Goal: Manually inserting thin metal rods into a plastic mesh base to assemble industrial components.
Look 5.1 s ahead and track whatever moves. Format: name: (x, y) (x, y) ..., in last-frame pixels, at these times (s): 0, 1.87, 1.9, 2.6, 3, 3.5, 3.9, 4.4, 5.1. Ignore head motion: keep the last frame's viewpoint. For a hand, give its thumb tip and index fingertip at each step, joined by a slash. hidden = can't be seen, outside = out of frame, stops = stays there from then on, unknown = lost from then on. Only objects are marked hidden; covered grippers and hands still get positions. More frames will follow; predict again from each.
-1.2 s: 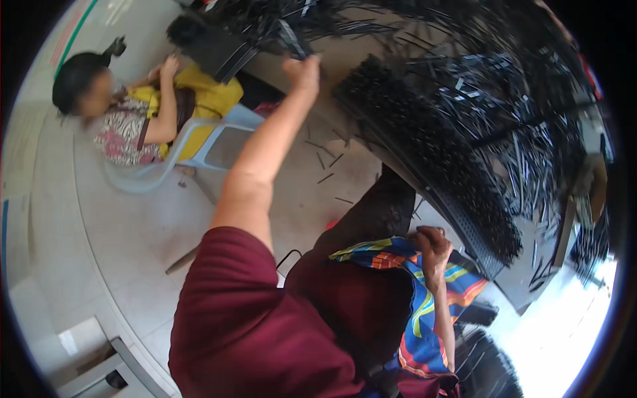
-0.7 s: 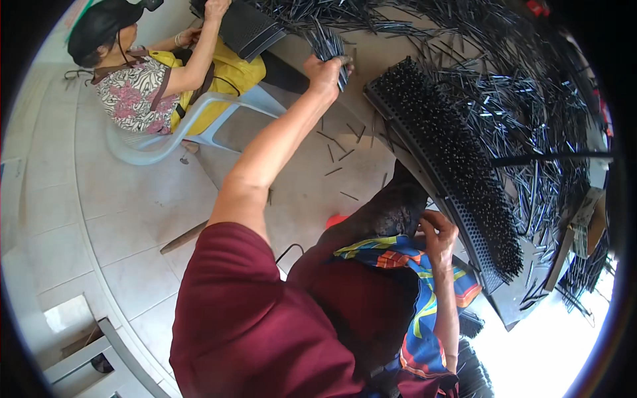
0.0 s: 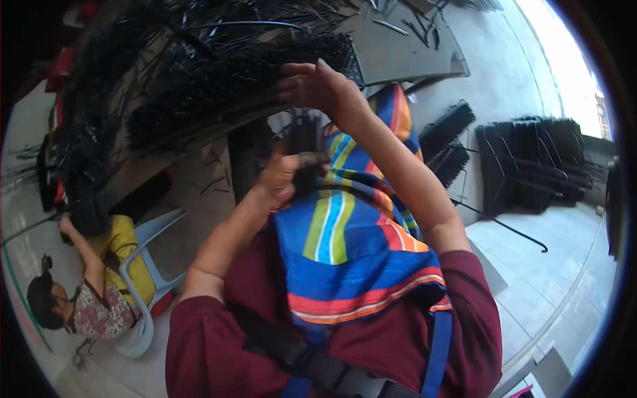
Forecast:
bundle of thin black rods: (304, 149) (292, 156) (290, 154) (269, 141) (268, 143) (269, 140) (272, 141) (274, 141) (257, 143)
left hand: (316, 159)/(319, 140) (304, 168)/(310, 151) (307, 170)/(310, 153) (285, 144)/(288, 131) (283, 145)/(284, 134) (280, 142)/(282, 135) (282, 144)/(286, 136) (287, 144)/(287, 136) (270, 147)/(271, 133)
right hand: (312, 67)/(283, 76) (288, 135)/(278, 123) (290, 131)/(281, 122) (285, 130)/(288, 133) (292, 123)/(292, 126) (299, 75)/(296, 69) (298, 77)/(295, 70) (287, 88)/(284, 80) (274, 126)/(274, 127)

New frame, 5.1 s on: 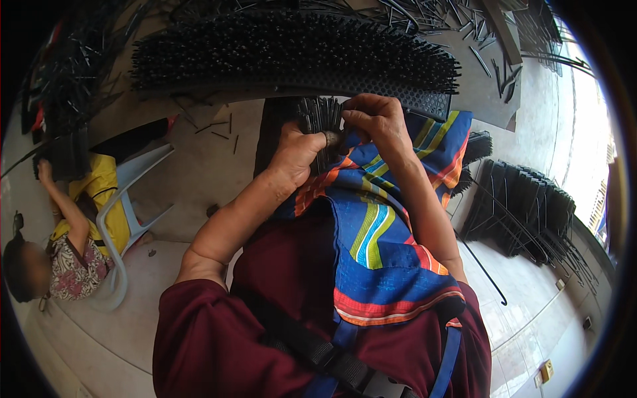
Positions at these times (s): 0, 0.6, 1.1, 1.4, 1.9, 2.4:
bundle of thin black rods: (321, 125) (318, 113) (321, 114) (322, 112) (322, 123) (308, 119)
left hand: (336, 136)/(340, 120) (333, 118)/(337, 108) (337, 126)/(339, 113) (335, 126)/(338, 115) (332, 130)/(335, 116) (322, 126)/(327, 117)
right hand: (346, 113)/(345, 113) (355, 102)/(352, 96) (346, 110)/(342, 104) (342, 116)/(338, 112) (345, 110)/(344, 109) (366, 81)/(368, 77)

